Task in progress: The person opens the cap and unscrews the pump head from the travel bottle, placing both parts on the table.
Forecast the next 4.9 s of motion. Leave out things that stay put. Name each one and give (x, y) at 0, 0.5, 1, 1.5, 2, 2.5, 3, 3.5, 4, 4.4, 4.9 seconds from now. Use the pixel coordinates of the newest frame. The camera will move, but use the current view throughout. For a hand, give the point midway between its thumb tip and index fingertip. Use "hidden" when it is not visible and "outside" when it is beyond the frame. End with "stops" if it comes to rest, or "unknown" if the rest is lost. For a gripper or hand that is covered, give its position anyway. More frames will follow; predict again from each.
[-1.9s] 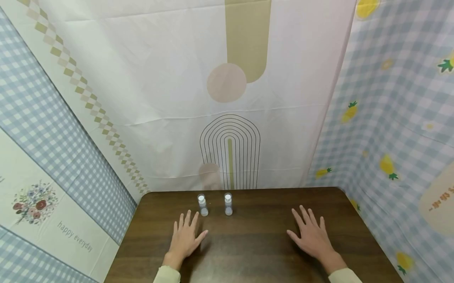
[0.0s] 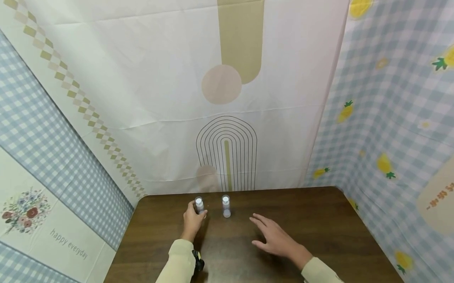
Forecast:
small clear travel bottle: (201, 209) (201, 209) (202, 208) (205, 206) (213, 209) (228, 211) (236, 212) (238, 213) stops
clear plastic cap: (199, 200) (199, 200) (200, 199) (207, 195) (220, 196) (239, 200) (249, 204) (251, 206) (254, 209) (255, 210) (262, 207)
white pump head: (199, 203) (200, 203) (201, 201) (206, 198) (218, 199) (236, 203) (245, 206) (248, 208) stops
left hand: (203, 206) (204, 209) (205, 207) (209, 203) (219, 204) (234, 208) (242, 209) (244, 211) stops
right hand: (253, 229) (252, 231) (250, 218) (249, 207) (249, 203) (250, 202) (248, 206) (252, 207) (254, 209) (256, 210) (261, 207)

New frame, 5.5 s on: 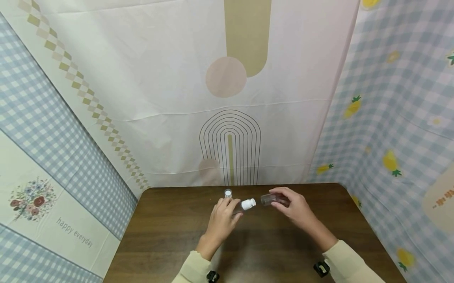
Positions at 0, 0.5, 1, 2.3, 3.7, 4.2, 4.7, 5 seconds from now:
small clear travel bottle: (238, 208) (240, 208) (242, 208) (243, 210) (247, 209) (250, 211) (253, 211) (254, 212)
clear plastic cap: (268, 200) (278, 199) (278, 203) (279, 211) hidden hidden hidden hidden
white pump head: (248, 204) (251, 204) (252, 204) (254, 206) (258, 206) (261, 209) (263, 211) (263, 212)
left hand: (243, 207) (245, 208) (248, 207) (249, 209) (253, 208) (254, 209) stops
right hand: (272, 198) (280, 198) (279, 202) (278, 212) (277, 199) (265, 205) (264, 209) (265, 210)

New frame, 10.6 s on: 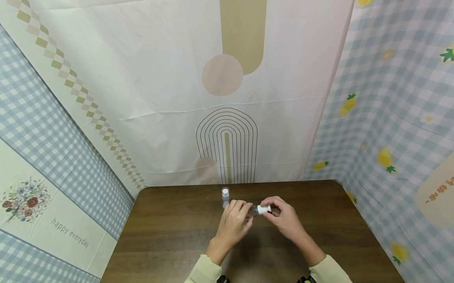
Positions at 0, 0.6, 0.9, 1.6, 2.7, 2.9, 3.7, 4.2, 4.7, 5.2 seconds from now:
white pump head: (263, 209) (264, 209) (263, 211) (266, 211) (267, 213) (267, 212) (272, 206) (283, 203) (291, 201) (297, 202)
right hand: (263, 209) (264, 204) (265, 206) (265, 211) (267, 209) (266, 209) (271, 206) (281, 199) (293, 197) (297, 198)

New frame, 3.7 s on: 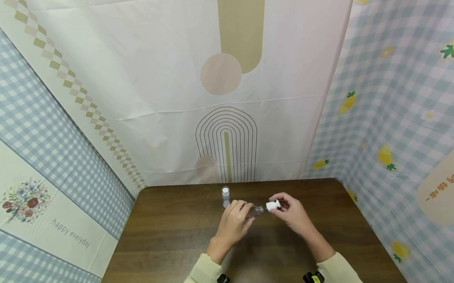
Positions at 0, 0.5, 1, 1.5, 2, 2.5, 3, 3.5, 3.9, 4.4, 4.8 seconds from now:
white pump head: (272, 205) (283, 201) (291, 199) (297, 200) (298, 203) (297, 206) stops
right hand: (271, 205) (281, 198) (293, 196) (297, 197) (299, 201) (298, 204) (300, 205) (301, 205) (302, 205) (303, 204) (304, 201)

